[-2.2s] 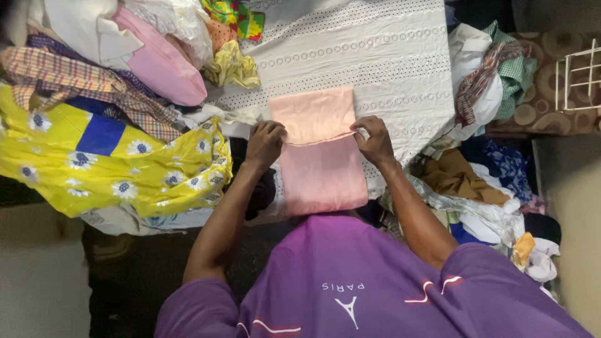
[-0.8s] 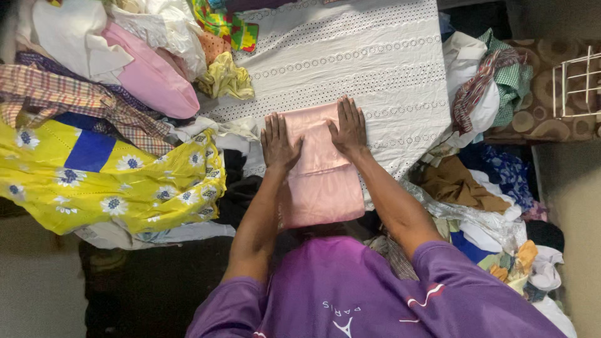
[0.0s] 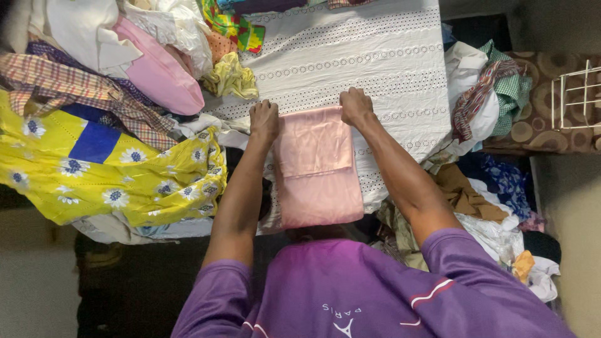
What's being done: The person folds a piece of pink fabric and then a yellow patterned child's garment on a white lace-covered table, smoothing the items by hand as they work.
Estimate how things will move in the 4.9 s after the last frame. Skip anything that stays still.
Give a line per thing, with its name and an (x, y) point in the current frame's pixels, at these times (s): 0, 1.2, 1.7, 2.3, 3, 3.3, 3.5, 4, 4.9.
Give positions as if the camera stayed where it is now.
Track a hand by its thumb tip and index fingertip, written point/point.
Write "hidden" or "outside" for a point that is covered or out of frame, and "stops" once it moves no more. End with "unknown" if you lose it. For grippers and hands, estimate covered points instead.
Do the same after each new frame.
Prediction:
pink satin fabric: (317, 167) (306, 132) (311, 140) (322, 166) (319, 166) (317, 167) (318, 166) (315, 163) (313, 142)
left hand: (274, 117)/(275, 111) (256, 36)/(261, 32) (260, 68)/(262, 62) (282, 162)/(285, 161) (302, 159)/(294, 142) (301, 128)/(290, 110) (285, 124)/(276, 107) (280, 110)/(280, 99) (275, 70)/(278, 70)
right hand: (350, 108)/(345, 102) (353, 34)/(348, 31) (357, 56)/(353, 52) (364, 153)/(362, 147) (343, 145)/(342, 132) (323, 121)/(328, 102) (342, 117)/(341, 100) (339, 110)/(339, 96) (348, 70)/(347, 68)

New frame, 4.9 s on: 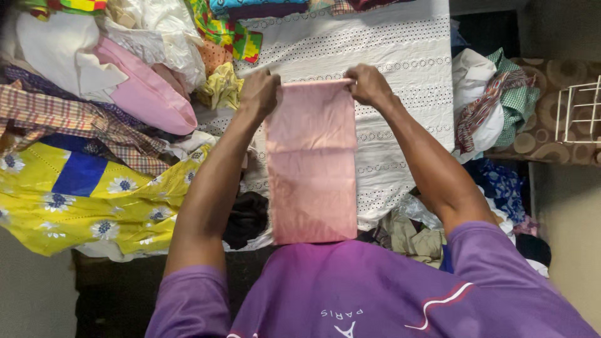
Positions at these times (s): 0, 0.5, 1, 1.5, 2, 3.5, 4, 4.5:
pink satin fabric: (312, 160) (313, 152) (316, 179) (319, 182) (322, 182) (315, 181) stops
left hand: (273, 87)/(275, 86) (266, 73)/(272, 69) (271, 129)/(276, 125) (286, 189)/(290, 186) (294, 186)/(294, 185) (282, 159)/(271, 141) (279, 125)/(279, 118) (277, 127)/(276, 119)
right hand: (348, 86)/(347, 83) (348, 65)/(348, 62) (357, 120)/(355, 116) (354, 187)/(354, 181) (361, 182)/(359, 172) (347, 153)/(352, 132) (349, 128)/(342, 112) (348, 125)/(342, 122)

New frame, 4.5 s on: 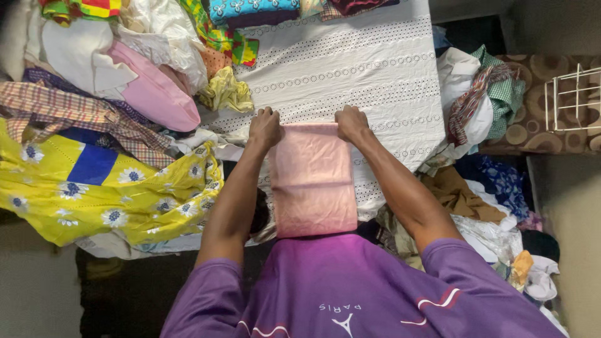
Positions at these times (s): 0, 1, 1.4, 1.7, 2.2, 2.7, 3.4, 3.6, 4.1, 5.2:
pink satin fabric: (313, 178) (317, 154) (322, 179) (324, 178) (321, 179) (317, 173) (315, 170) (315, 153) (319, 162) (325, 184)
left hand: (277, 127)/(276, 120) (274, 92)/(274, 90) (286, 173)/(288, 170) (289, 190)/(290, 185) (308, 181)/(299, 160) (290, 138)/(288, 121) (283, 120)/(285, 114) (277, 85)/(279, 84) (280, 103)/(279, 97) (295, 190)/(296, 189)
right hand: (346, 124)/(340, 122) (361, 81)/(364, 80) (362, 161)/(361, 157) (359, 187)/(358, 178) (336, 174)/(343, 153) (348, 132)/(342, 115) (341, 114)/(344, 113) (348, 84)/(350, 82) (364, 89)/(362, 89) (358, 184)/(360, 180)

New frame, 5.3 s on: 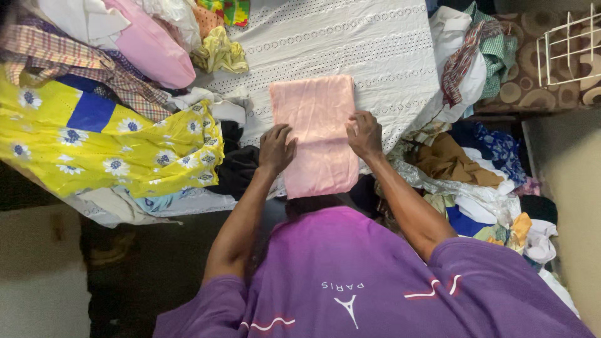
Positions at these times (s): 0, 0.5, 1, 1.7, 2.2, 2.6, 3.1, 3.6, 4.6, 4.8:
pink satin fabric: (317, 135) (312, 135) (312, 132) (310, 117) (306, 99) (311, 104) (310, 102) (308, 108) stops
left hand: (293, 142)/(290, 133) (293, 92)/(281, 74) (282, 82)/(280, 71) (272, 64)/(277, 64) (270, 96)/(273, 90) (286, 142)/(286, 127) (303, 110)/(297, 92) (290, 95)/(277, 76) (291, 117)/(272, 114) (286, 114)/(275, 113)
right hand: (347, 126)/(352, 119) (326, 89)/(334, 70) (343, 81)/(333, 66) (339, 54)/(337, 53) (345, 79)/(345, 76) (342, 139)/(345, 120) (311, 106)/(315, 88) (326, 89)/(340, 71) (334, 109)/(350, 106) (334, 108)/(345, 108)

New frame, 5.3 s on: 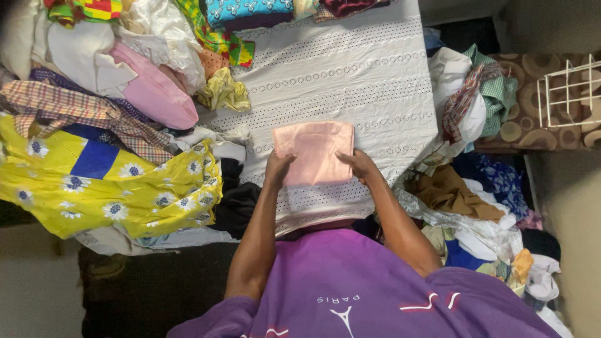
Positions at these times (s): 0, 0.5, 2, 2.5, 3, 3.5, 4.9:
pink satin fabric: (314, 152) (291, 137) outside outside stops
yellow floral child's garment: (105, 184) (105, 184) (105, 184) (105, 184) (105, 184) (105, 184) (29, 181)
left hand: (294, 156)/(292, 148) (268, 146)/(271, 141) outside (279, 76)/(274, 57) (283, 168)/(277, 150) (282, 225)/(277, 208) (94, 207)/(93, 200)
right hand: (337, 155)/(341, 156) (317, 133)/(315, 127) outside (295, 67)/(302, 43) (294, 165)/(295, 146) (296, 219)/(294, 200) (34, 156)/(10, 131)

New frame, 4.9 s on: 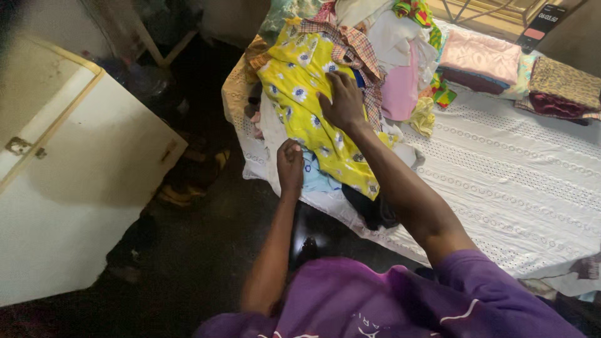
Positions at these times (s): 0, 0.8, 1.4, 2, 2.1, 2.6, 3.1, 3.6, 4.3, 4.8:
yellow floral child's garment: (312, 108) (316, 108) (326, 128) (334, 170) (343, 178) (396, 246) (411, 313) (386, 308) outside (416, 327)
left hand: (299, 147)/(294, 142) (300, 133)/(301, 132) (291, 131)/(306, 123) (338, 189)/(345, 173) (342, 198)/(351, 182) (413, 282)/(429, 272) outside (377, 335)/(383, 313) outside (443, 330)/(435, 318)
right hand: (320, 94)/(328, 73) (331, 76)/(334, 75) (374, 105)/(376, 105) (371, 210)/(364, 203) (390, 227)/(380, 217) (467, 325)/(455, 303) outside/(462, 324) outside outside outside

